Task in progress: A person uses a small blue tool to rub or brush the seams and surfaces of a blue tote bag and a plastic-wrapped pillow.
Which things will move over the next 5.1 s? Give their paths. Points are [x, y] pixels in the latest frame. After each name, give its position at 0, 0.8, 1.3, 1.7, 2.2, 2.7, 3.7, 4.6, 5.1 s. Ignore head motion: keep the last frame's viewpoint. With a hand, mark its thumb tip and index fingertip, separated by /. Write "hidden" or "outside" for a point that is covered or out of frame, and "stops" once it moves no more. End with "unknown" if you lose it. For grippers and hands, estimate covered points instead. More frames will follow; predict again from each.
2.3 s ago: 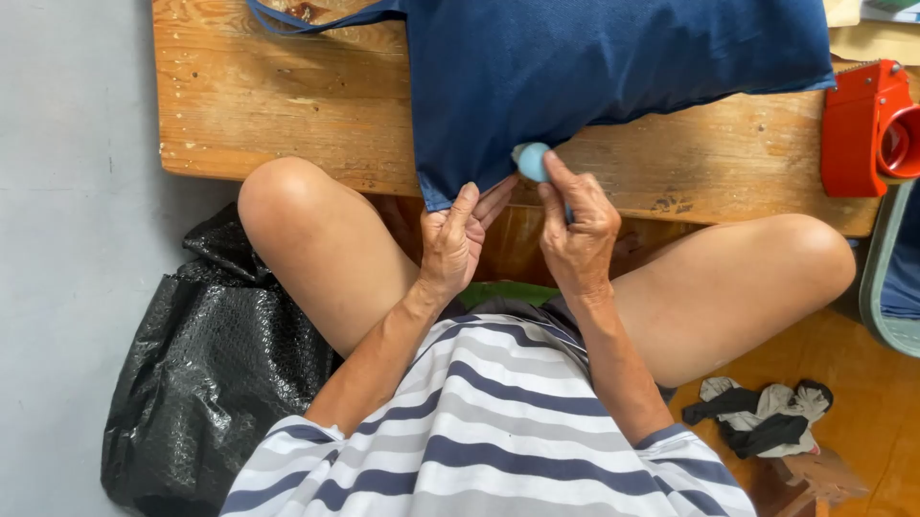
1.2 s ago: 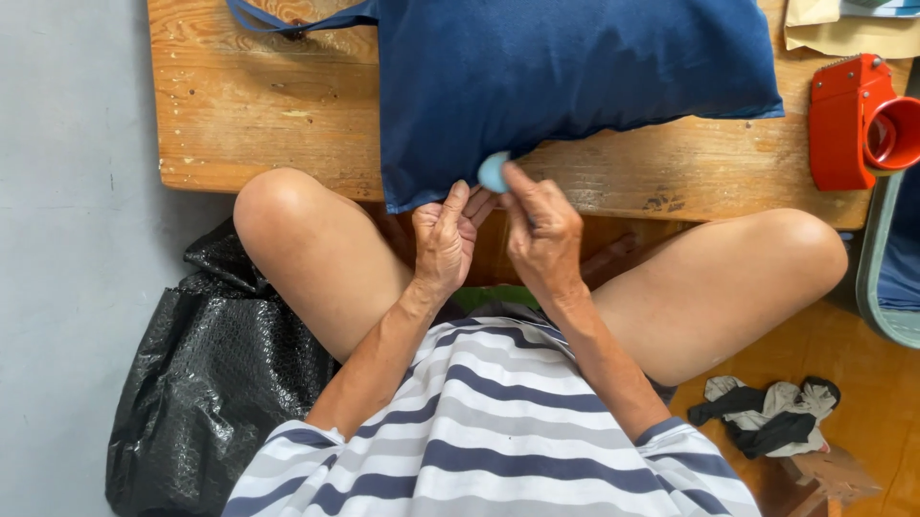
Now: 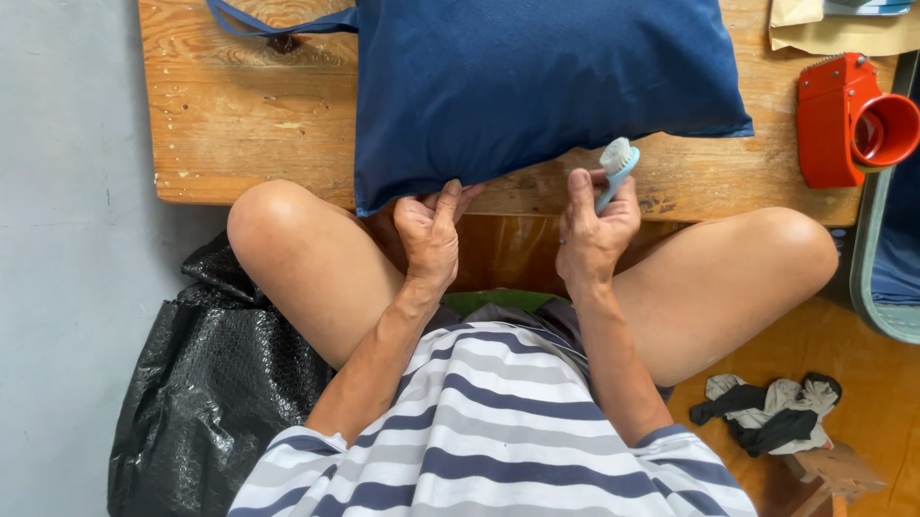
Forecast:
navy tote bag with clear panel and white pillow: [543, 40] [536, 42] [535, 47] [535, 45] [521, 47] [515, 47] [517, 36] [517, 24] [518, 7]
small light blue brush: [615, 175] [601, 175] [558, 186] [574, 180] [537, 181] [562, 181] [614, 192] [607, 185] [628, 189]
left hand: [460, 187]/[450, 177] [461, 189]/[452, 177] [459, 187]/[468, 219] [457, 191]/[462, 188] [479, 182]/[481, 168] [471, 182]/[471, 179] [488, 175]/[508, 174] [526, 170]/[550, 171] [531, 171]/[556, 172]
right hand: [582, 172]/[588, 174] [579, 176]/[597, 171] [561, 191]/[568, 166] [575, 184]/[579, 162] [534, 187]/[538, 161] [561, 186]/[568, 161] [615, 195]/[628, 178] [602, 193]/[615, 173] [624, 192]/[640, 175]

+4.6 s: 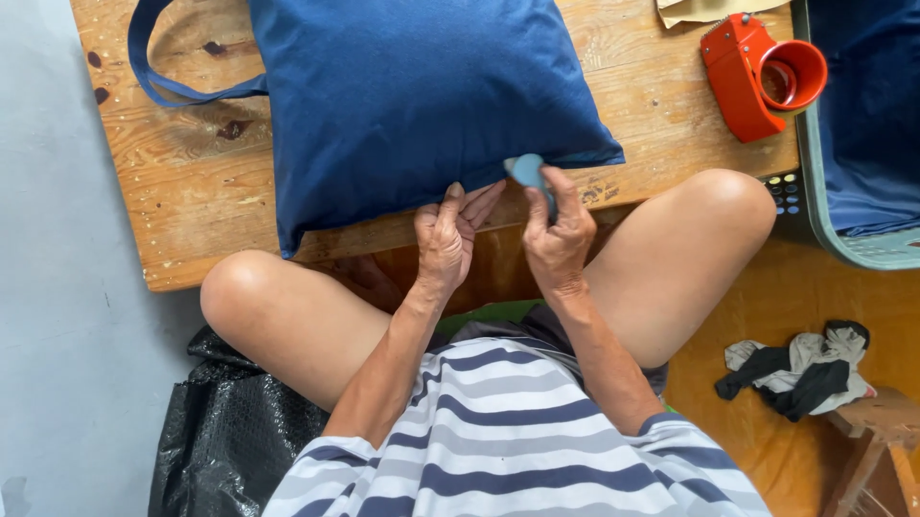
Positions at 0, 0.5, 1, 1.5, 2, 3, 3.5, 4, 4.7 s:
navy tote bag with clear panel and white pillow: [417, 60] [411, 46] [383, 5] [396, 19] outside outside outside outside outside
small light blue brush: [536, 182] [559, 182] [555, 176] [558, 181] [555, 181] [643, 165] [633, 164] [626, 172] [619, 222]
left hand: [462, 186]/[484, 181] [465, 186]/[488, 181] [487, 175]/[506, 168] [502, 166]/[517, 166] [514, 167]/[528, 166] [562, 146]/[602, 148] [561, 154]/[590, 151] [561, 167]/[574, 163] [567, 159]/[579, 158]
right hand: [533, 190]/[540, 170] [557, 185]/[566, 166] [552, 179]/[561, 157] [553, 189]/[565, 168] [547, 186]/[560, 167] [644, 177]/[657, 159] [636, 174]/[646, 156] [628, 176]/[637, 157] [627, 222]/[615, 215]

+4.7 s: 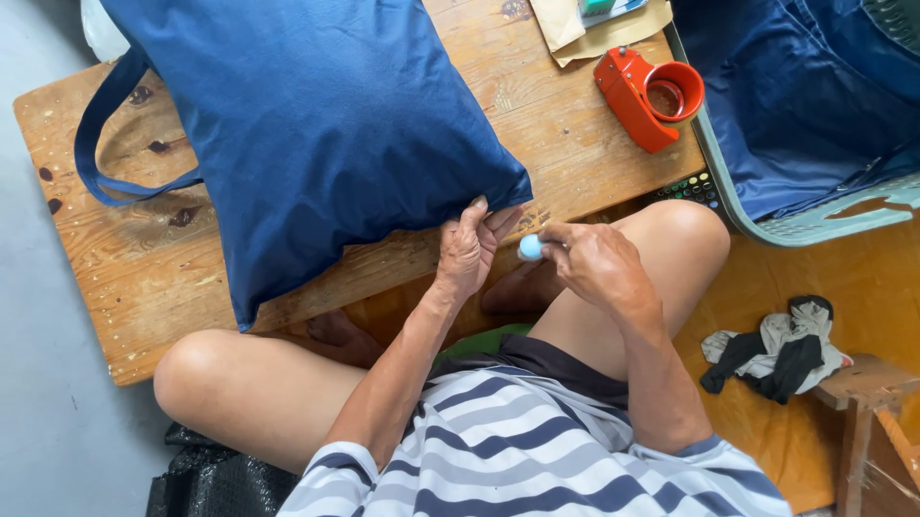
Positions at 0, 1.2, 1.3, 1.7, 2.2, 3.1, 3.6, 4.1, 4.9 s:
navy tote bag with clear panel and white pillow: [305, 83] [315, 92] [318, 93] [329, 103] [317, 104] [317, 104] [291, 73] [375, 66] [363, 65]
small light blue brush: [543, 248] [491, 271] [496, 255] [603, 168] [608, 183] [549, 161] [478, 112] [260, 240] [494, 169]
left hand: [489, 199]/[498, 197] [458, 205]/[490, 225] [452, 210]/[483, 226] [429, 222]/[428, 246] [580, 344]/[587, 290] [179, 167]/[138, 141] [192, 130]/[176, 120] [224, 154]/[273, 149] [297, 203]/[312, 222]
right hand: [550, 248]/[540, 242] [489, 272]/[481, 265] [495, 255]/[483, 239] [606, 183]/[606, 169] [606, 199]/[614, 168] [518, 153]/[530, 171] [420, 123]/[447, 124] [293, 241]/[268, 224] [473, 162]/[494, 169]

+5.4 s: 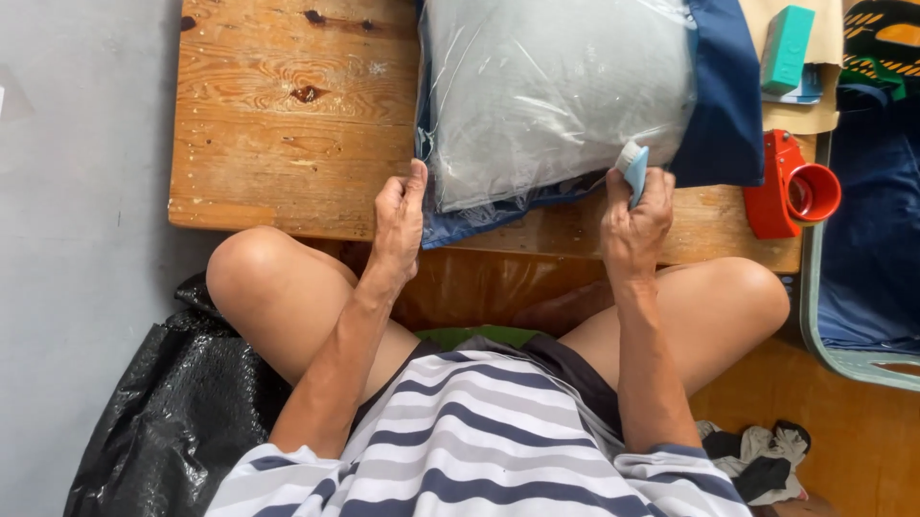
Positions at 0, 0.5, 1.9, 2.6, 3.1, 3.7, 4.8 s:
navy tote bag with clear panel and white pillow: [582, 60] [583, 86] [587, 101] [581, 105] [580, 102] [570, 104] [559, 105]
small light blue brush: [635, 175] [487, 254] [485, 262] [531, 236] [508, 254] [504, 245] [497, 247]
left hand: [416, 166]/[424, 192] [438, 225]/[439, 245] [433, 229]/[440, 244] [431, 225]/[444, 233] [456, 232]/[461, 225] [448, 230]/[468, 220] [460, 228]/[481, 230]
right hand: [618, 170]/[625, 188] [491, 260]/[488, 228] [482, 265]/[474, 242] [528, 239]/[529, 214] [506, 261]/[502, 233] [502, 250]/[503, 225] [494, 253]/[492, 228]

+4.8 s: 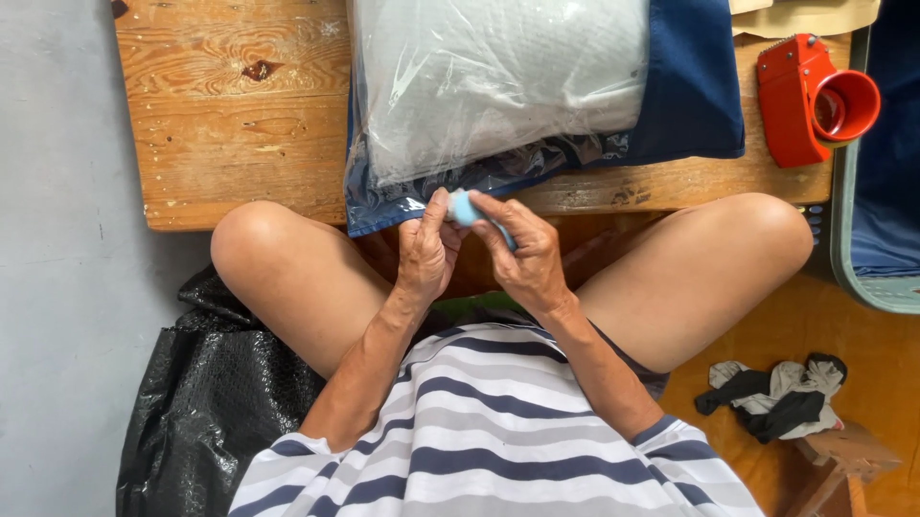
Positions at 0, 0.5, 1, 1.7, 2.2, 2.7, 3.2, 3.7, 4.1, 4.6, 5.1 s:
navy tote bag with clear panel and white pillow: [535, 40] [531, 39] [521, 47] [516, 12] outside [514, 2] [506, 1] [507, 10] outside outside [513, 1]
small light blue brush: [479, 217] [479, 237] [490, 220] [556, 183] [559, 189] [520, 205] [544, 197] [607, 190] [578, 203] [621, 200] [662, 199]
left hand: [441, 198]/[464, 197] [429, 201]/[462, 205] [458, 197]/[476, 196] [466, 190]/[491, 186] [459, 177]/[492, 175] [479, 178]/[502, 175] [497, 171]/[517, 167] [492, 171]/[526, 169] [517, 164]/[545, 162] [516, 164]/[552, 160] [571, 167]/[604, 177]
right hand: [476, 223]/[470, 196] [475, 245]/[464, 216] [481, 224]/[475, 200] [558, 187]/[559, 159] [560, 193]/[564, 165] [512, 210]/[515, 182] [539, 197]/[544, 176] [602, 189]/[610, 165] [574, 202]/[577, 176] [617, 201]/[625, 177] [654, 198]/[672, 172]

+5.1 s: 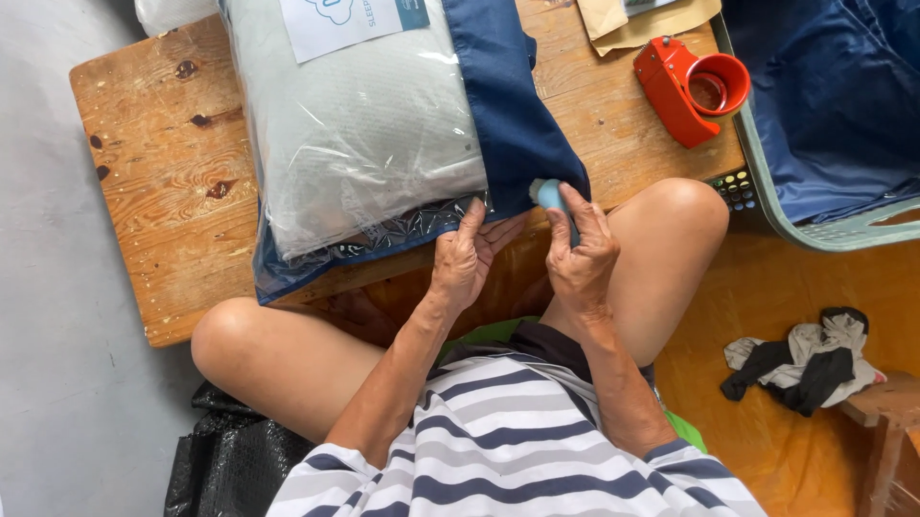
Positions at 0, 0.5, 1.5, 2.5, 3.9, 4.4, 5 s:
navy tote bag with clear panel and white pillow: [385, 86] [379, 83] [374, 83] [376, 79] [333, 86] [358, 42] [358, 47]
small light blue brush: [559, 207] [517, 227] [588, 207] [612, 219] [613, 168] [537, 59] [469, 162]
left hand: [480, 200]/[513, 200] [472, 204]/[501, 205] [487, 198]/[536, 198] [561, 194]/[577, 190] [322, 272]/[315, 269] [270, 166]/[208, 125] [334, 179]/[308, 179]
right hand: [552, 208]/[560, 182] [512, 225]/[508, 203] [582, 208]/[589, 185] [604, 218]/[608, 195] [584, 171]/[618, 138] [514, 79]/[538, 20] [445, 168]/[459, 162]

